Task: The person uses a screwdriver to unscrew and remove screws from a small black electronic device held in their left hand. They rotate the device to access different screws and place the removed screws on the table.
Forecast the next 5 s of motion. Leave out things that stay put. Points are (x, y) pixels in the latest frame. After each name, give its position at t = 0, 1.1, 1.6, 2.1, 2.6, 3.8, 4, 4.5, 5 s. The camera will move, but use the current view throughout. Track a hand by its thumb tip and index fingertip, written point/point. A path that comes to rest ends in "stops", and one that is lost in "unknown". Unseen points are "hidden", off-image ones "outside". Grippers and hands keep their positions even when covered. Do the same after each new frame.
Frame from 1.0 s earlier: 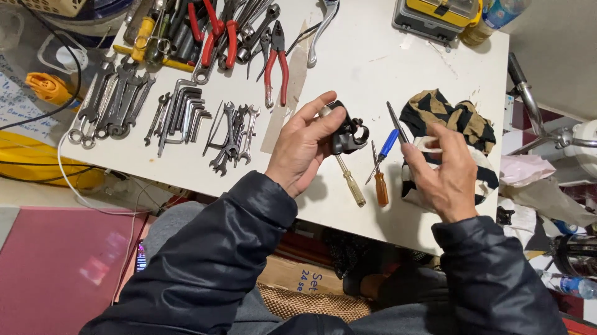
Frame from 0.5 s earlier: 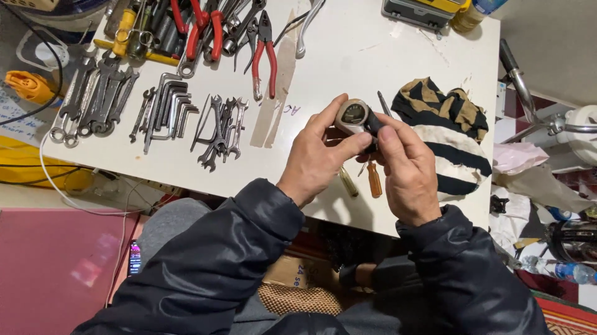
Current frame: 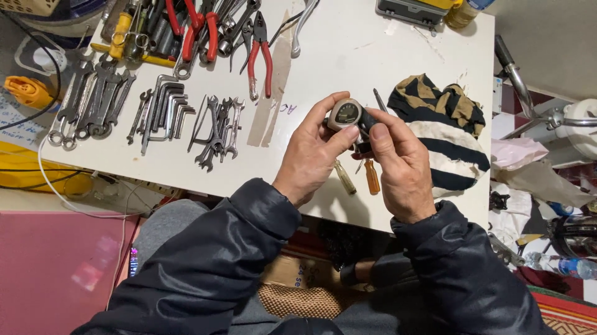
silver and black bicycle gear shifter: (351, 123) (358, 129) (362, 133) (365, 135) (362, 130) (360, 126) (364, 127) (366, 135) (367, 135)
left hand: (355, 127)/(343, 92) (356, 132)/(354, 101) (362, 136)/(363, 102) (366, 141)/(370, 104) (359, 135)/(359, 100) (357, 132)/(354, 97) (363, 133)/(362, 93) (363, 139)/(368, 105) (364, 142)/(368, 105)
right hand: (381, 128)/(369, 111) (394, 124)/(374, 110) (404, 125)/(381, 114) (410, 127)/(382, 115) (400, 131)/(382, 110) (388, 140)/(381, 115) (387, 140)/(385, 113) (410, 130)/(384, 119) (409, 136)/(381, 136)

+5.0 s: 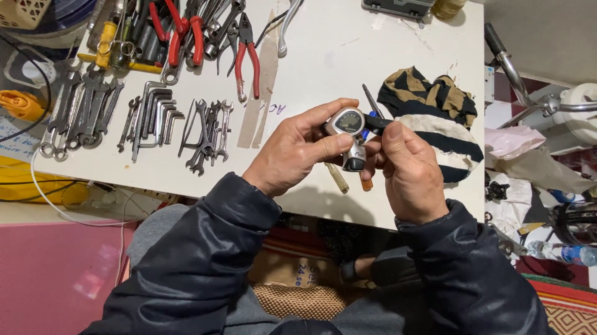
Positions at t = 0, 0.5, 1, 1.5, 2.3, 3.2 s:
silver and black bicycle gear shifter: (352, 132) (343, 125) (337, 116) (352, 115) (422, 94) (344, 115)
left hand: (348, 139)/(351, 101) (340, 132)/(336, 94) (339, 123)/(333, 86) (343, 137)/(341, 89) (301, 97)/(300, 90) (283, 86)/(289, 86)
right hand: (394, 131)/(367, 132) (369, 138)/(361, 119) (332, 158)/(371, 102) (349, 146)/(369, 108) (422, 109)/(428, 104) (339, 134)/(357, 106)

